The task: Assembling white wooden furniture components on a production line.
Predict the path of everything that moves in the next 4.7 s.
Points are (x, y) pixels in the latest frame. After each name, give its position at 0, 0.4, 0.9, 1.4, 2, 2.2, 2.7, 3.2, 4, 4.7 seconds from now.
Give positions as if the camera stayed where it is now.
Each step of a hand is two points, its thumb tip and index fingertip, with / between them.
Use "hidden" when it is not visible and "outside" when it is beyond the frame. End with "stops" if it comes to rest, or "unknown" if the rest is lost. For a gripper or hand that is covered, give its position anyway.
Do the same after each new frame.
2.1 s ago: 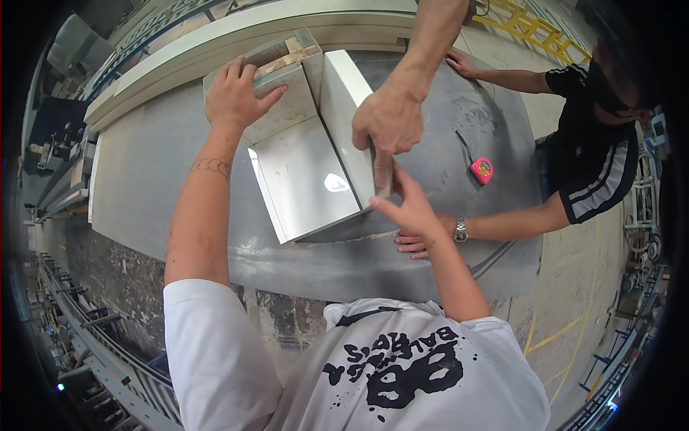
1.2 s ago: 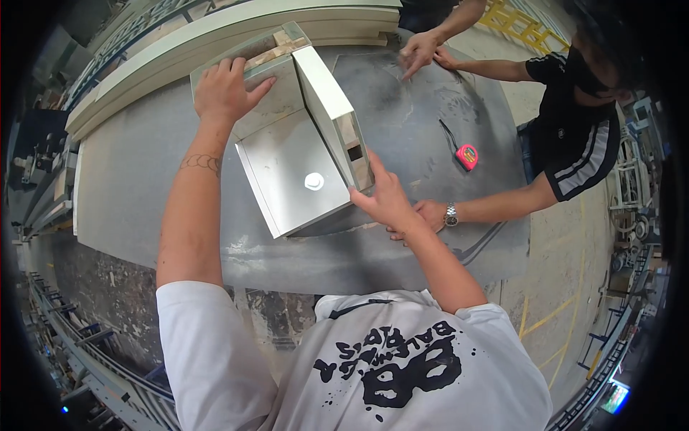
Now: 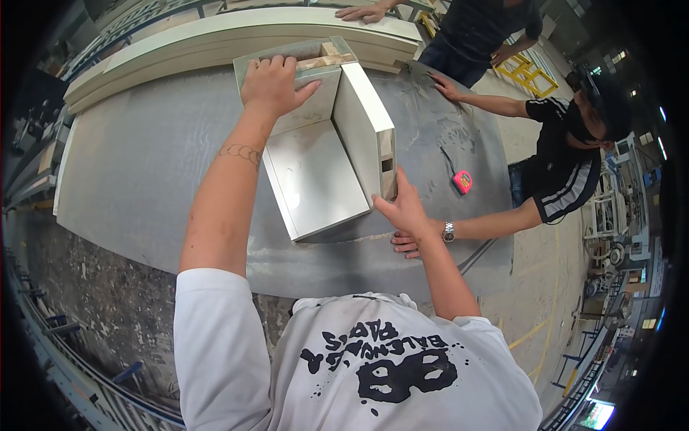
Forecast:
small white door corner panel: (364, 127) (366, 129) (365, 130) (356, 129) (354, 125) (349, 126) (352, 140) (356, 137) (382, 105) (399, 90)
L-shaped white wooden frame assembly: (301, 135) (301, 137) (300, 140) (302, 138) (310, 132) (309, 135) (260, 163) (282, 146) (321, 107) (365, 88)
left hand: (313, 83)/(286, 69) (315, 80)/(289, 65) (313, 83)/(287, 67) (304, 84)/(279, 65) (306, 88)/(279, 67) (305, 86)/(277, 67) (258, 87)/(260, 56) (287, 89)/(274, 60) (334, 63)/(326, 41) (357, 150)/(349, 129)
right hand: (375, 195)/(387, 165) (377, 195)/(389, 164) (375, 198)/(389, 167) (370, 200)/(383, 169) (364, 187)/(378, 164) (360, 190)/(375, 165) (337, 198)/(359, 160) (349, 194)/(370, 152) (362, 170)/(389, 136) (384, 137)/(407, 111)

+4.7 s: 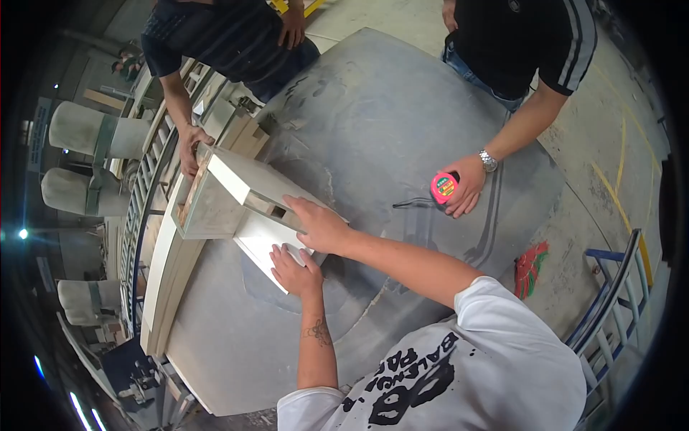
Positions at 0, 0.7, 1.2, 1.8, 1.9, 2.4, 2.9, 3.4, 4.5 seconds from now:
small white door corner panel: (264, 192) (245, 200) (252, 193) (265, 169) (262, 170) (276, 144) (271, 135) (271, 134) (252, 197)
left hand: (303, 252)/(283, 245) (286, 238)/(267, 237) stops
right hand: (300, 235)/(288, 196) (309, 230)/(300, 191) (328, 206)/(318, 165) (339, 173)/(328, 140) (335, 174)/(327, 141) (319, 125)/(318, 101) (298, 110)/(293, 85) (294, 107)/(285, 81) (309, 194)/(323, 165)

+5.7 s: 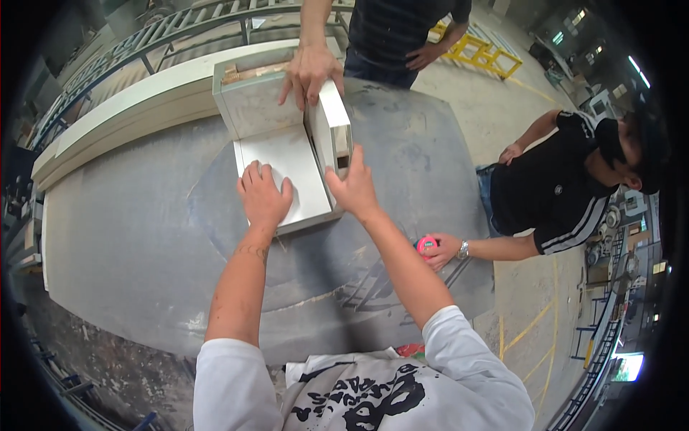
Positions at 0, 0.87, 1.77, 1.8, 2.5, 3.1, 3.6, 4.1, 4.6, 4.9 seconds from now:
small white door corner panel: (329, 127) (329, 137) (411, 111) stops
left hand: (284, 182)/(266, 168) (288, 182)/(270, 172) (289, 188)/(273, 173) (291, 187)/(275, 172) (321, 192)/(299, 161) (318, 238)/(281, 197) (311, 226)/(293, 188) (318, 204)/(291, 163) (312, 219)/(287, 177) (310, 255)/(283, 211)
right hand: (329, 167)/(348, 143) (331, 167)/(348, 148) (402, 175)/(404, 174) (402, 186)/(403, 185) (388, 281)/(400, 271) (365, 255)/(380, 258) (350, 269)/(369, 275) (344, 255)/(365, 264) (348, 253)/(371, 262) (361, 246)/(379, 242)

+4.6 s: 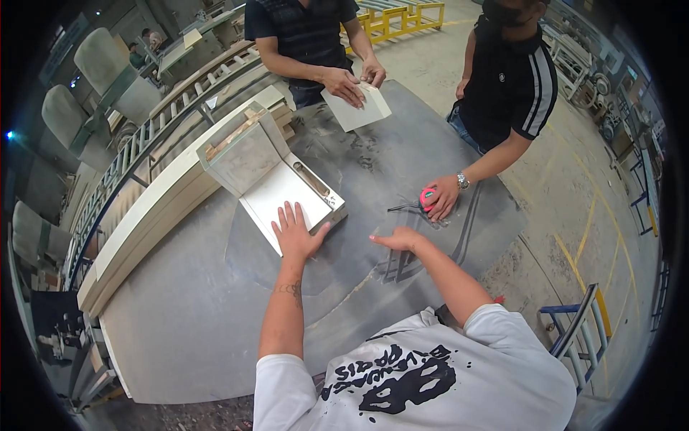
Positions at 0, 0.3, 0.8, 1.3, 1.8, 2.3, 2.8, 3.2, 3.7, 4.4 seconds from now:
left hand: (327, 226)/(294, 203) (338, 253)/(302, 230) (308, 224)/(288, 214) (327, 231)/(290, 210) (301, 227)/(291, 220) (304, 217)/(287, 205) (301, 215)/(290, 206) (293, 212)/(286, 209) (301, 211)/(273, 208) (296, 212)/(272, 208)
right hand: (370, 239)/(397, 240) (379, 229)/(395, 220) (305, 218)/(317, 184) (306, 220)/(321, 190) (305, 228)/(315, 198) (308, 219)/(300, 170) (256, 160)/(256, 133) (255, 179)/(262, 157) (317, 183)/(322, 180) (310, 189)/(318, 188)

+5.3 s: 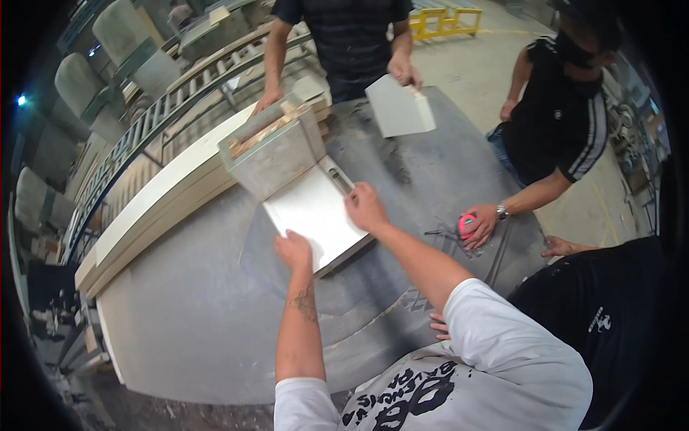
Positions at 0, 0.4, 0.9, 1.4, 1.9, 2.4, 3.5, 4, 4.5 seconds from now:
right hand: (343, 199)/(346, 198) (328, 209)/(340, 207) (322, 208)/(331, 206) (323, 205)/(330, 200) (332, 203)/(332, 197) (329, 200)/(336, 199) (334, 201)/(343, 203) (334, 200)/(343, 204) (334, 199)/(346, 197)

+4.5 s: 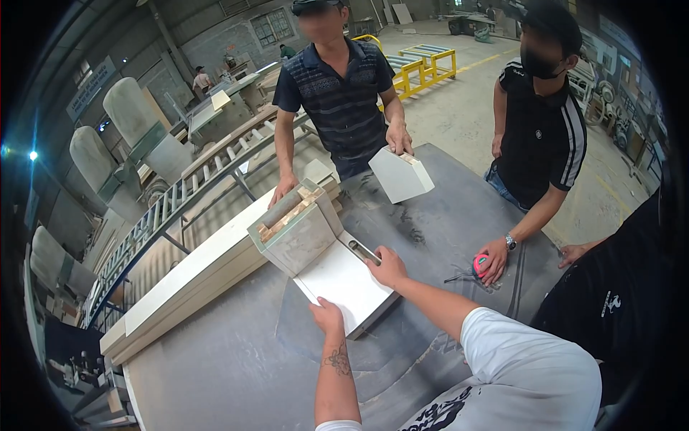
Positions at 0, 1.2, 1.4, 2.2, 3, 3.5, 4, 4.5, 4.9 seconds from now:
left hand: (320, 298)/(316, 303) (320, 294)/(318, 303) (317, 295)/(316, 304) (315, 293)/(316, 302) (324, 295)/(316, 303) (324, 296)/(313, 308) (320, 297)/(313, 309) (319, 295)/(301, 308) (317, 288)/(294, 294)

